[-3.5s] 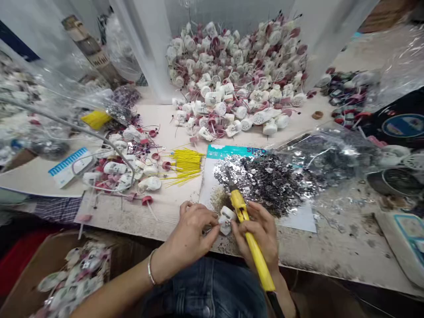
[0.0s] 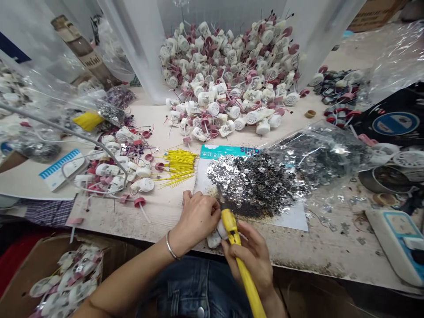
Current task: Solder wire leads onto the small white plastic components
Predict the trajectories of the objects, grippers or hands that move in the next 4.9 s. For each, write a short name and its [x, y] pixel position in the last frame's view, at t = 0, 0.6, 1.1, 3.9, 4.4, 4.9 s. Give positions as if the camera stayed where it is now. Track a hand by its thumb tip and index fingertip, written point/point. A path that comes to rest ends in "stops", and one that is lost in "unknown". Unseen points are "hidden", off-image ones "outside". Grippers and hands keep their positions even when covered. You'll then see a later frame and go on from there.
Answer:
yellow soldering iron: [238, 254] [261, 219] [265, 220] hidden [266, 247] [263, 254]
left hand: [216, 210]/[215, 217] [192, 192]/[194, 193] [184, 175]/[186, 176] [224, 208]/[224, 213] [215, 210]/[215, 217] [222, 208]/[221, 214]
right hand: [228, 247]/[227, 249] [253, 215]/[248, 207] [256, 214]/[255, 212] unknown

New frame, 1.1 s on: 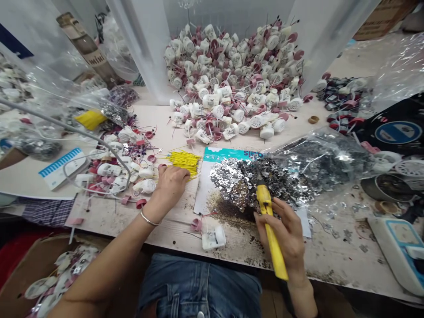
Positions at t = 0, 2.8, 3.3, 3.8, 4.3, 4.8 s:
yellow soldering iron: [270, 225] hidden [271, 253] [268, 260] [265, 267] hidden
left hand: [187, 176]/[189, 178] [227, 212]/[226, 217] [218, 214]/[218, 221] [225, 211]/[223, 218] [225, 211]/[224, 217] [221, 216]/[220, 219]

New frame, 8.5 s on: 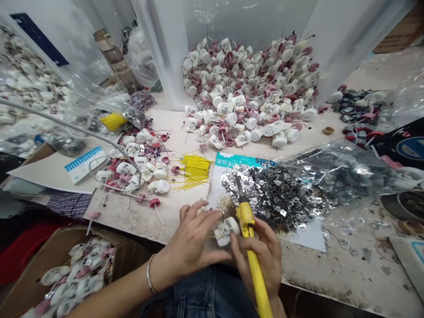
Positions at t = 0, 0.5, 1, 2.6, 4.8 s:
yellow soldering iron: [251, 247] [260, 232] [256, 233] [256, 245] [283, 272]
white plastic component with pink cap: hidden hidden hidden [232, 232] [236, 223]
left hand: [225, 247]/[223, 222] [106, 246]/[102, 242] [205, 136]/[202, 131] [212, 233]/[213, 234] [227, 228]/[228, 236]
right hand: [235, 237]/[238, 245] [244, 231]/[252, 243] [251, 244]/[255, 262] [243, 236]/[245, 245] [280, 286]/[303, 273]

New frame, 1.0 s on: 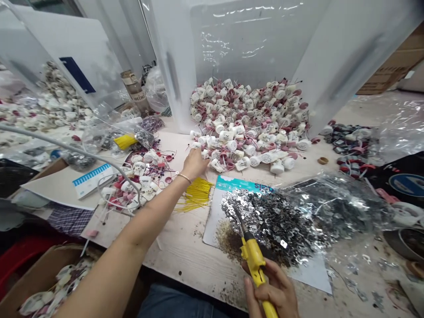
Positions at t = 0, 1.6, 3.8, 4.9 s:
yellow soldering iron: [256, 265] [255, 279] [284, 314] outside
white plastic component with pink cap: hidden [231, 262] [235, 252] [251, 282]
left hand: [208, 159]/[205, 154] [211, 262]/[212, 263] [226, 257]/[227, 266] [248, 254]/[249, 258]
right hand: [250, 277]/[255, 301] [242, 267]/[244, 279] outside/[305, 317] outside

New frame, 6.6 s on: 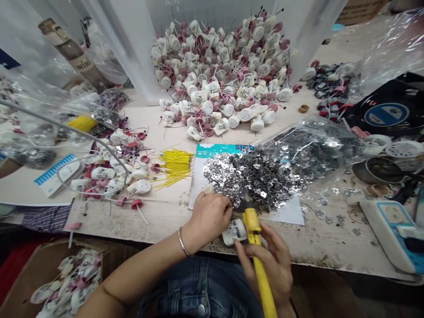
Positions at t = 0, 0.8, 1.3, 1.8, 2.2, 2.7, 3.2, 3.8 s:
yellow soldering iron: [257, 252] [285, 244] [310, 259] [291, 271] [283, 269] [286, 268] [284, 249] [253, 232]
white plastic component with pink cap: [234, 232] [226, 229] [226, 229] [226, 229] [226, 229] [226, 229] [227, 227] [228, 225]
left hand: [228, 208]/[228, 213] [193, 171]/[197, 170] [253, 206]/[245, 209] [242, 206]/[238, 213] [240, 204]/[238, 212] [240, 204]/[239, 211] [239, 222]/[242, 231] [191, 212]/[196, 208]
right hand: [246, 245]/[248, 253] [268, 234]/[272, 249] [292, 253]/[304, 271] [295, 287]/[297, 280] [290, 283]/[284, 272] [291, 286]/[290, 274] [265, 245]/[270, 257] [235, 223]/[241, 233]

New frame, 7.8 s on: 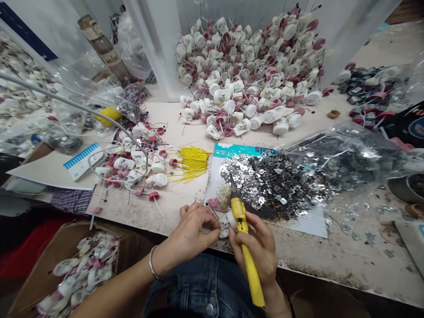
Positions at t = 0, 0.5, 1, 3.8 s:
yellow soldering iron: [244, 244] [285, 233] [267, 219] [284, 235]
right hand: [234, 231]/[231, 234] [269, 221]/[269, 226] [260, 219]/[256, 212] [269, 241]/[273, 257]

